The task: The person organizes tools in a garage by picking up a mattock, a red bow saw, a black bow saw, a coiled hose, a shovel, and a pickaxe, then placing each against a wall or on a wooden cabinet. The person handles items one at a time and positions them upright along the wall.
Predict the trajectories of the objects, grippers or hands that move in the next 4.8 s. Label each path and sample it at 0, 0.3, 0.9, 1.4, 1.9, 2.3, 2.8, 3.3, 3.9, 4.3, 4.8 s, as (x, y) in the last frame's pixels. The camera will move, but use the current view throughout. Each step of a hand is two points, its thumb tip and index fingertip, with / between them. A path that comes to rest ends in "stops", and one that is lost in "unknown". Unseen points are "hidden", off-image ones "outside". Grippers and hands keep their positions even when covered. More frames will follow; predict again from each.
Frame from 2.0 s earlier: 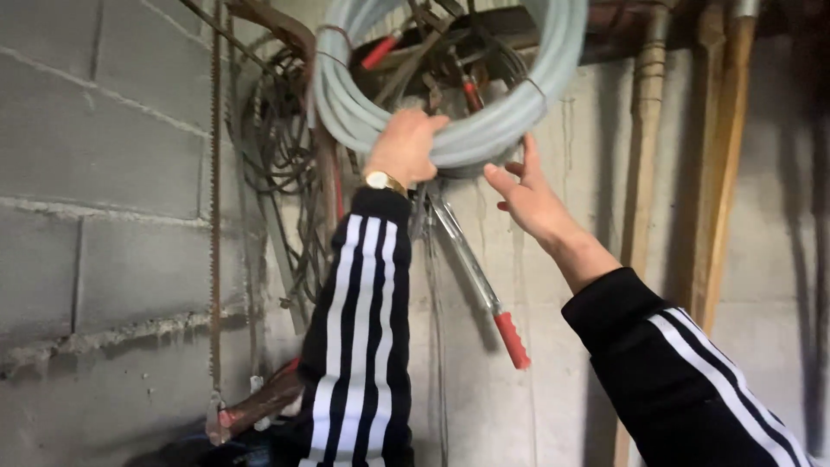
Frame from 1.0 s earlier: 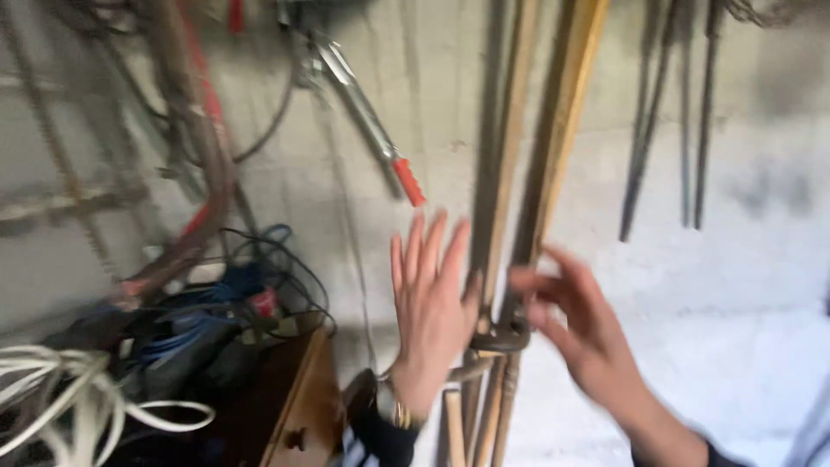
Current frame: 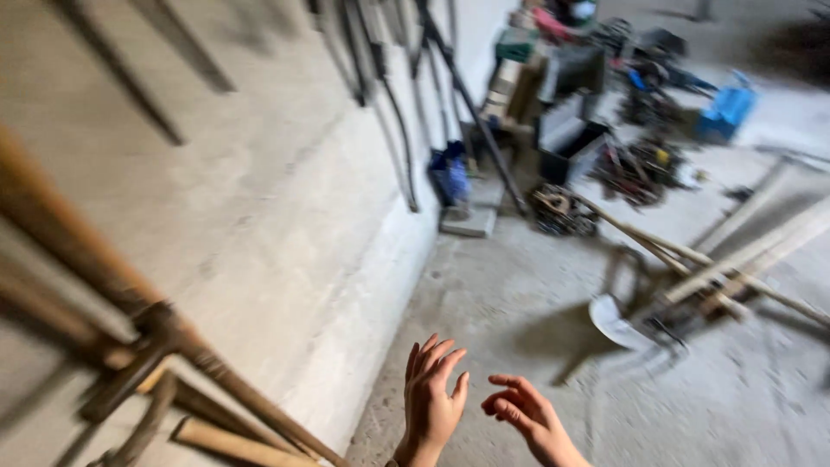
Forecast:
long wooden-handled shovel: (739, 257) (739, 257) (739, 257) (739, 257) (739, 257) (739, 257) (739, 257) (739, 257) (739, 257) (739, 257) (725, 270)
left hand: (464, 372)/(463, 353) (568, 359)/(571, 340) (690, 335)/(699, 317) (758, 287)/(772, 271) (790, 243)/(804, 229) outside (827, 280)/(814, 272) (742, 292)/(734, 295) (752, 269)/(744, 271) (735, 272)/(727, 270) (724, 282)/(715, 272)
right hand: (498, 404)/(489, 383) (619, 389)/(605, 371) (773, 395)/(753, 379) outside outside outside outside outside outside (823, 236)/(814, 240) (803, 269)/(798, 273)

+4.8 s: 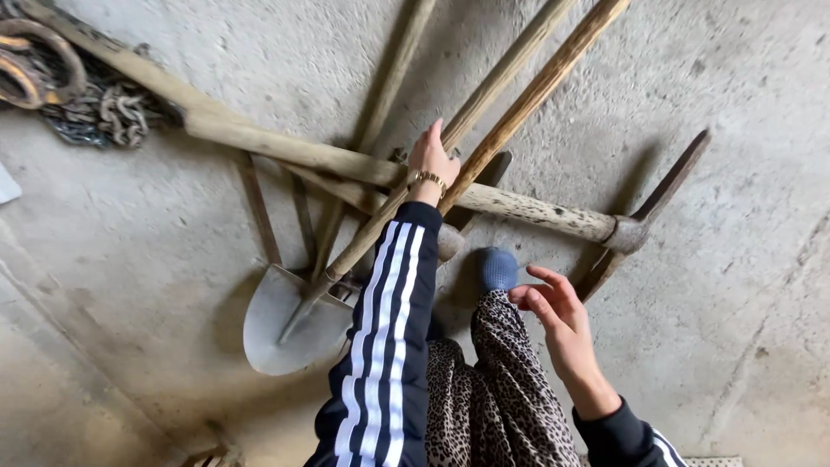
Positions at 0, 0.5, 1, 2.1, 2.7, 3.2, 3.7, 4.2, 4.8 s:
long wooden-handled shovel: (447, 140) (468, 166) (498, 247) outside outside outside outside outside outside
left hand: (451, 158)/(440, 122) (463, 168)/(458, 154) (469, 263)/(471, 252) outside outside outside outside outside outside
right hand: (529, 291)/(528, 267) (542, 296)/(545, 267) (634, 391)/(656, 294) unknown

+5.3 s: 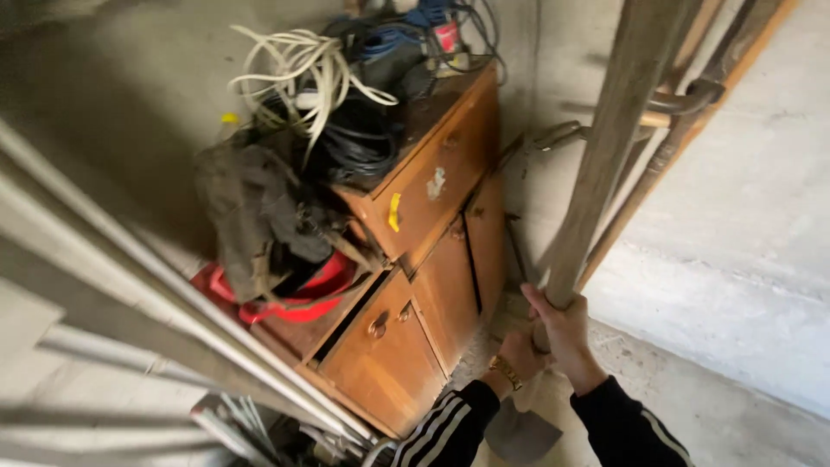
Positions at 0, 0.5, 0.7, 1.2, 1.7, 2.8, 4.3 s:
long wooden-handled shovel: (550, 311) (541, 263) (535, 254) (535, 209) (534, 213) (556, 149) (532, 111)
left hand: (556, 358)/(544, 347) (542, 335)/(531, 332) (539, 319)/(530, 313) (535, 290)/(528, 287) (538, 287)/(527, 286) (575, 142)/(563, 154) (556, 118)/(533, 109)
right hand: (526, 287)/(535, 309) (516, 232)/(527, 261) (513, 221)/(527, 246) (511, 196)/(525, 219) (512, 201)/(525, 217) (530, 201)/(537, 203) (537, 174)/(554, 169)

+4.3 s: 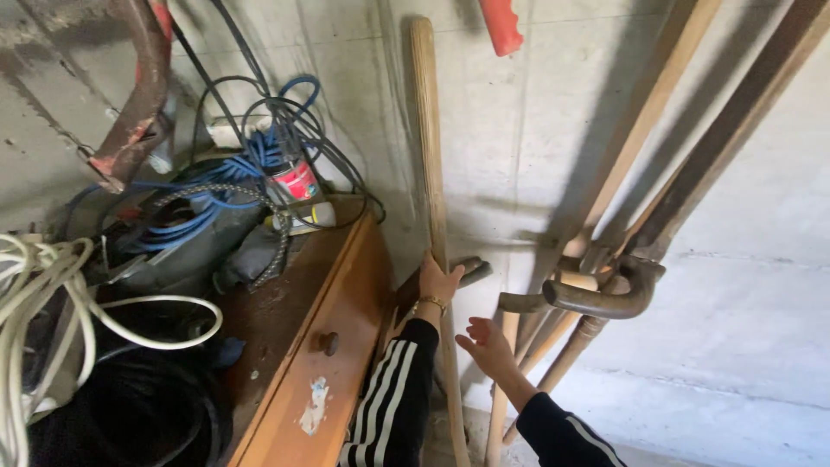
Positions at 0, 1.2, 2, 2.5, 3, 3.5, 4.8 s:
long wooden-handled shovel: (441, 285) (464, 300) (464, 300) (464, 300) (464, 300) (453, 310) (427, 290)
left hand: (462, 266)/(432, 251) (541, 401)/(532, 379) outside (518, 364)/(516, 335) (502, 331)/(496, 311) (457, 318)/(446, 329) (440, 305)/(431, 313)
right hand: (456, 337)/(471, 320) (537, 419)/(534, 406) outside outside outside (554, 449)/(550, 439) (498, 390)/(497, 379)

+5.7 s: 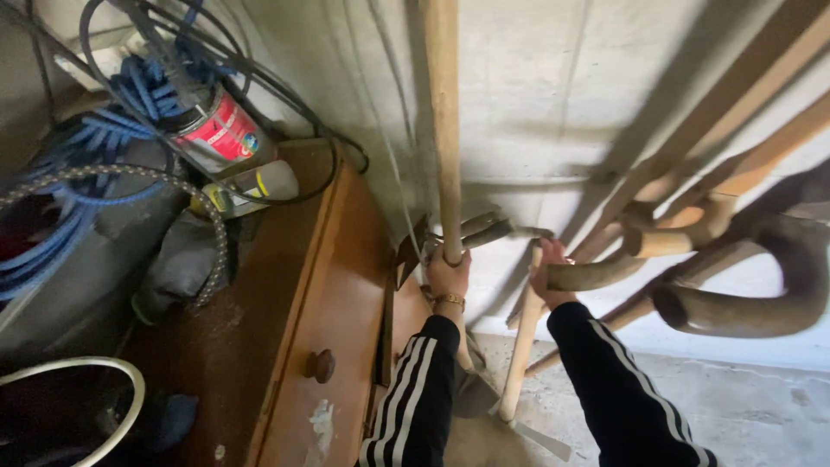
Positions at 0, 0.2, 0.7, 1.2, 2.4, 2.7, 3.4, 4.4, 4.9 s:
long wooden-handled shovel: (451, 246) (455, 249) (461, 250) (479, 261) (551, 440) (623, 458) outside (791, 372) (736, 287)
mattock with short pale handle: (524, 337) (525, 338) (527, 388) (564, 430) outside outside outside outside outside
left hand: (468, 251)/(452, 249) (473, 254)/(455, 250) (479, 249)/(454, 240) (489, 257)/(473, 252) (569, 417)/(548, 417) (635, 437)/(608, 441) (737, 452)/(704, 464) (797, 383)/(763, 380) (755, 312)/(717, 321)
right hand: (531, 266)/(544, 242) (535, 267)/(545, 248) (520, 356)/(541, 349) (580, 418)/(586, 418) outside outside outside outside outside

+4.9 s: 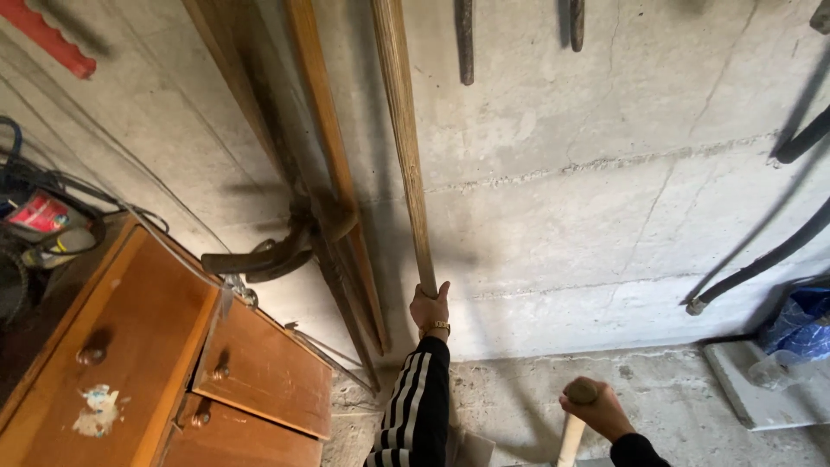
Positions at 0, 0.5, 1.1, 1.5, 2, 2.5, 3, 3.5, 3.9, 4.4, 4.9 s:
long wooden-handled shovel: (425, 266) (410, 254) (403, 256) (405, 272) stops
mattock with short pale handle: (572, 435) (572, 439) (577, 437) (579, 433) (581, 430) (552, 384) (490, 344) (452, 337) (447, 317) (448, 309) (452, 308)
left hand: (448, 282)/(433, 294) (435, 274)/(416, 279) (423, 270)/(405, 276) (433, 292)/(398, 285) (523, 394)/(517, 367) (544, 400)/(539, 372) (498, 363)/(490, 340) (466, 361)/(454, 334) (455, 354)/(447, 334) (447, 358)/(441, 344) (453, 353)/(451, 337)
right hand: (560, 400)/(567, 398) (566, 413)/(571, 407) (575, 415)/(581, 412) (574, 417)/(581, 407) (582, 417)/(590, 412) (557, 346)/(562, 346) (484, 325)/(489, 321) (440, 315)/(450, 311) (431, 281)/(450, 277) (436, 261)/(458, 261) (442, 267)/(462, 266)

